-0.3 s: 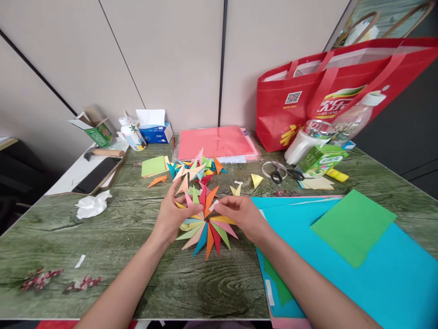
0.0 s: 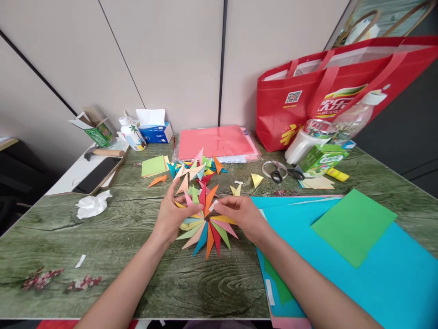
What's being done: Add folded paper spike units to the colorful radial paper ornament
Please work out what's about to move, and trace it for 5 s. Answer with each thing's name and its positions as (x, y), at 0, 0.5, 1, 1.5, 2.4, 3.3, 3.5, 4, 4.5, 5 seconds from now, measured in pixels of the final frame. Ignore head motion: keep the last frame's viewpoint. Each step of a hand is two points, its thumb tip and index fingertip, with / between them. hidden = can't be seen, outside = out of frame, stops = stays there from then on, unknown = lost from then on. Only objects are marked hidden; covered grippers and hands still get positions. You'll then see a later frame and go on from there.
left hand: (203, 208)/(181, 178) (203, 207)/(180, 178) (204, 208)/(178, 179) (205, 207)/(179, 179) (206, 207)/(179, 180) (206, 206)/(182, 184) (207, 206)/(183, 185) stops

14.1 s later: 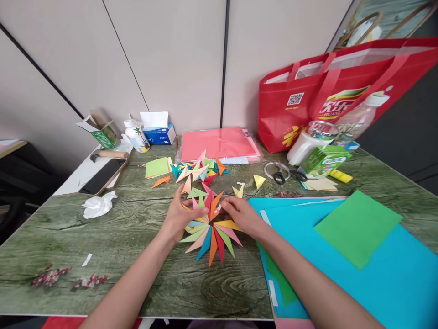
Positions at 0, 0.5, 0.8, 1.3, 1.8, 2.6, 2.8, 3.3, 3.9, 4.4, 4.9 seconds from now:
colorful radial paper ornament: (211, 225) (211, 225) (210, 223) (214, 221) (217, 230) (214, 234) (208, 237) (204, 243) (205, 235) (204, 233) (204, 239)
blue folded paper spike: (227, 172) (227, 172) (227, 172) (227, 172) (227, 172) (227, 172) (227, 172) (227, 172) (225, 170) (233, 165) (220, 201)
left hand: (210, 209)/(185, 185) (208, 209)/(183, 186) (208, 208)/(183, 185) (208, 207)/(197, 189) (213, 225)/(209, 199) (208, 220)/(211, 203) (206, 229)/(211, 206) (205, 229)/(207, 223) (203, 221)/(203, 219) (203, 218)/(203, 216) (203, 228)/(201, 224)
right hand: (221, 204)/(221, 213) (217, 212)/(221, 220) (239, 195)/(238, 194) (213, 213)/(214, 210) (213, 222)/(215, 221) (213, 233)/(213, 220) (206, 235)/(209, 219) (225, 198)/(222, 200) (228, 174)/(228, 174) (247, 163)/(242, 161) (222, 204)/(217, 198)

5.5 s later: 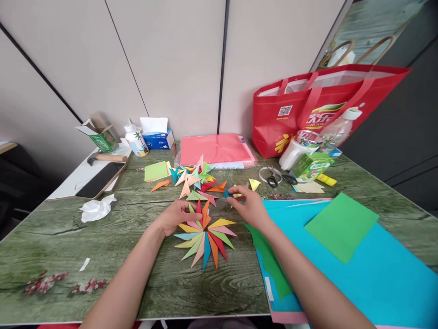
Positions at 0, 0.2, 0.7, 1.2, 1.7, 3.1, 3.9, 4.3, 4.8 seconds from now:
blue folded paper spike: (227, 194) (223, 199) (213, 212) (214, 215) (213, 218) (211, 217) (212, 214) stops
right hand: (229, 200)/(227, 196) (222, 202)/(223, 200) (211, 217)/(216, 214) (210, 219)/(217, 217) (212, 214)/(214, 210) (213, 210)/(212, 206) (208, 224)/(209, 203) (207, 224)/(209, 201) (209, 223)/(209, 206)

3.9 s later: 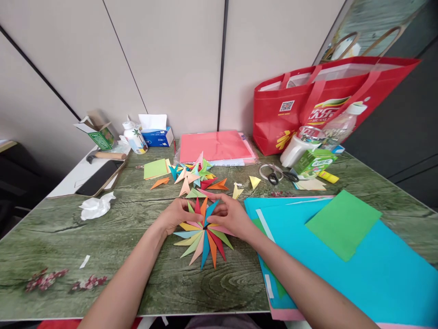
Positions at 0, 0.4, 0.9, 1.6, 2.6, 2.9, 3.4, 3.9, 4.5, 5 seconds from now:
small white tape piece: hidden hidden hidden hidden (233, 187) (219, 198) (211, 213) (212, 211) hidden hidden
left hand: (205, 221)/(200, 216) (206, 222)/(199, 216) (206, 221)/(201, 215) (207, 220)/(201, 216) (207, 226)/(204, 219) (206, 222)/(204, 215) (206, 219)/(204, 208) stops
right hand: (207, 222)/(208, 200) (206, 222)/(208, 199) (208, 221)/(208, 203) (206, 223)/(207, 203) (215, 202)/(212, 200) (220, 197)/(222, 190) (212, 212)/(215, 199) (211, 214)/(215, 202) (211, 216)/(213, 213) (211, 215)/(212, 216)

